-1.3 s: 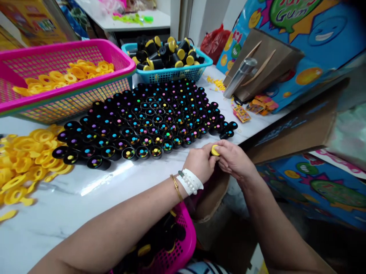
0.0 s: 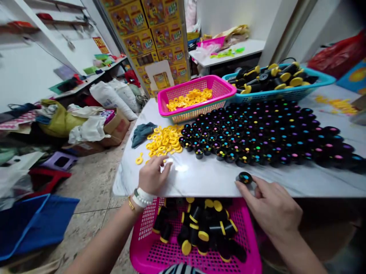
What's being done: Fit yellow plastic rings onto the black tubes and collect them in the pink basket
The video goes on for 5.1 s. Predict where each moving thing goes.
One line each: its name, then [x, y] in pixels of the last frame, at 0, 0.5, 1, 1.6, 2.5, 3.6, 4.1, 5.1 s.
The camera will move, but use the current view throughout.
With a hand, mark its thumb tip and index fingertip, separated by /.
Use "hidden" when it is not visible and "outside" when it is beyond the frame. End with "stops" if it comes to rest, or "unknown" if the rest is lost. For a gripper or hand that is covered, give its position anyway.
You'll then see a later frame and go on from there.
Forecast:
black tube: [245, 180] [241, 174] [241, 174] [241, 174] [241, 174] [208, 192] [212, 196] hidden
black tube: [357, 163] [357, 163] [332, 180] [256, 174] stops
yellow plastic ring: [165, 161] [168, 165] [168, 165] [169, 184] [252, 220] [212, 190] [212, 194] hidden
yellow plastic ring: hidden [173, 157] [173, 157] [173, 157] [173, 157] [173, 157] [173, 157] [180, 163]
right hand: [241, 183]/[250, 177] outside [322, 182]/[335, 176] [259, 228]/[258, 217] [250, 216]/[250, 218] [211, 189]/[218, 194] [216, 192]/[217, 201] [204, 195]/[202, 186]

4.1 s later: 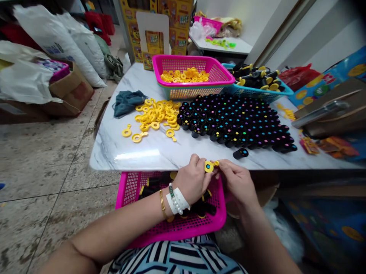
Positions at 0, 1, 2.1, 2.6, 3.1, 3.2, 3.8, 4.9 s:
black tube: [241, 153] [241, 153] [207, 158] [197, 160] [196, 158] [196, 158] [197, 160] hidden
yellow plastic ring: [170, 134] [178, 138] [228, 157] [201, 158] [199, 155] [200, 156] [200, 158] hidden
yellow plastic ring: [137, 138] [137, 138] [137, 138] [137, 138] [137, 138] [137, 138] [137, 138] [196, 154]
left hand: [211, 172]/[207, 164] [180, 148]/[181, 148] [211, 163]/[209, 158] [201, 164]/[200, 160] [203, 157]/[201, 160] [202, 157]/[202, 159] [202, 166]/[198, 161] [200, 146]/[198, 145]
right hand: [217, 163]/[215, 171] [205, 165]/[202, 159] [228, 159]/[226, 158] [201, 152]/[207, 154] [201, 153]/[207, 154] [202, 154]/[206, 154] [197, 156]/[198, 156] [195, 155]/[198, 145]

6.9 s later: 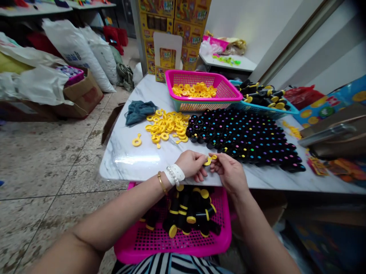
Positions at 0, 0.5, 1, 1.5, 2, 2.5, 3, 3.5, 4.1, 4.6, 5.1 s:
black tube: hidden hidden hidden [211, 143] [207, 156] [197, 162] [195, 164] [194, 164] [194, 161] [195, 163] [196, 167]
yellow plastic ring: [137, 142] [137, 142] [147, 150] [218, 161] [207, 172] [212, 176] [199, 163] [200, 163] [194, 159] [197, 162] [199, 165]
left hand: [210, 158]/[209, 167] [205, 158]/[207, 163] [155, 152]/[152, 149] [214, 150]/[209, 143] [210, 159]/[205, 152] [198, 168]/[198, 159] [198, 170]/[198, 166] [200, 169]/[200, 166] [200, 165]/[200, 155] [199, 169]/[201, 163] [196, 174]/[197, 169]
right hand: [216, 154]/[212, 157] [206, 161]/[204, 160] [204, 181]/[199, 177] [221, 160]/[220, 152] [214, 167]/[211, 163] [217, 180]/[215, 181] [201, 163]/[203, 165] [198, 163]/[200, 161] [199, 160]/[204, 158] [202, 160]/[202, 156] [194, 172]/[198, 166]

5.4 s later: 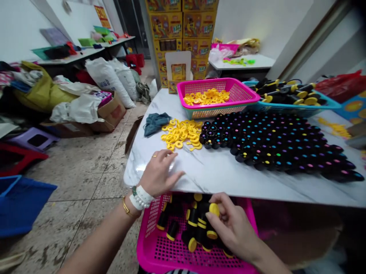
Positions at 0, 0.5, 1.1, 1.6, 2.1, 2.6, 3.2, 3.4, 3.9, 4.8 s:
black tube: hidden [241, 158] [215, 170] [217, 170] [217, 170] [214, 171] [214, 172] [216, 174] [215, 203] hidden
yellow plastic ring: hidden hidden [172, 151] [210, 187] [233, 184] [219, 170] [218, 170] [220, 171] [220, 199] hidden
left hand: [184, 176]/[182, 159] [219, 182]/[219, 173] [173, 156]/[172, 152] [204, 189]/[206, 190] [229, 191]/[220, 173] [221, 178]/[220, 172] [223, 177]/[219, 167] [221, 177]/[221, 170] [219, 209]/[219, 195] [146, 228]/[145, 203]
right hand: [208, 217]/[210, 212] [244, 158]/[245, 159] [218, 174]/[218, 173] [215, 197]/[213, 188] [236, 184]/[238, 182] [218, 167]/[225, 169] [222, 167]/[225, 167] [222, 166]/[224, 171] [215, 205]/[215, 192] [248, 224]/[244, 227]

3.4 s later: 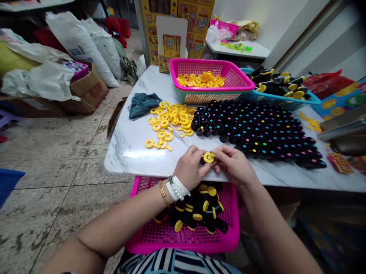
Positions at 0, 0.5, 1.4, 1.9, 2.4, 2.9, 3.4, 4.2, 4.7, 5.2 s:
pink plastic basket: [184, 215] [184, 215] [182, 217] [175, 216] stops
black tube: [204, 160] [202, 188] hidden hidden hidden hidden hidden hidden hidden hidden
black tube: hidden hidden hidden hidden hidden [199, 130] [204, 143] [206, 154] stops
yellow plastic ring: [209, 157] [207, 184] hidden hidden hidden hidden hidden hidden hidden hidden
yellow plastic ring: [162, 144] [162, 144] [162, 144] [167, 150] [195, 152] [215, 176] [217, 154] [211, 154] [210, 152] [208, 153]
left hand: [210, 163]/[210, 156] [205, 193]/[205, 180] [129, 215]/[127, 190] [171, 158]/[172, 151] [196, 142]/[199, 141] [203, 136]/[198, 127] [204, 147]/[205, 134] [211, 153]/[208, 154] [213, 160]/[211, 155] [211, 162]/[208, 159]
right hand: [211, 152]/[212, 156] [201, 190]/[203, 177] [229, 204]/[224, 206] [238, 207]/[237, 197] [197, 169]/[199, 153] [218, 183]/[213, 177] [219, 154]/[218, 148] [210, 148]/[211, 151] unknown

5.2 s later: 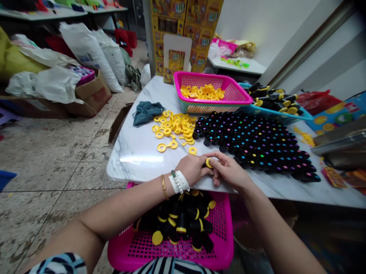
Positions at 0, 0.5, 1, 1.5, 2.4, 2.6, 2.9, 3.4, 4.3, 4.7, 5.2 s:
black tube: hidden hidden [195, 135] [196, 131] [203, 166] [205, 167] [204, 167] [202, 167] [203, 166] [203, 166] [198, 218]
yellow plastic ring: [193, 151] [193, 151] [193, 155] [206, 166] [207, 163] [211, 166] [207, 166] [206, 165] [208, 165] [207, 166] [200, 217]
left hand: [212, 172]/[210, 169] [199, 161]/[199, 154] [195, 159]/[191, 159] [200, 137]/[196, 130] [207, 173]/[205, 165] [207, 172]/[205, 167] [207, 172]/[206, 168] [209, 169]/[208, 169] [209, 172]/[208, 168] [209, 173]/[205, 168] [166, 157]/[162, 150]
right hand: [207, 162]/[204, 159] [206, 165]/[206, 166] [208, 187]/[202, 179] [207, 164]/[207, 164] [207, 161]/[204, 156] [212, 162]/[208, 156] [209, 164]/[209, 162] [205, 160]/[211, 163] [214, 161]/[209, 162] [204, 163]/[203, 163] [202, 205]/[199, 200]

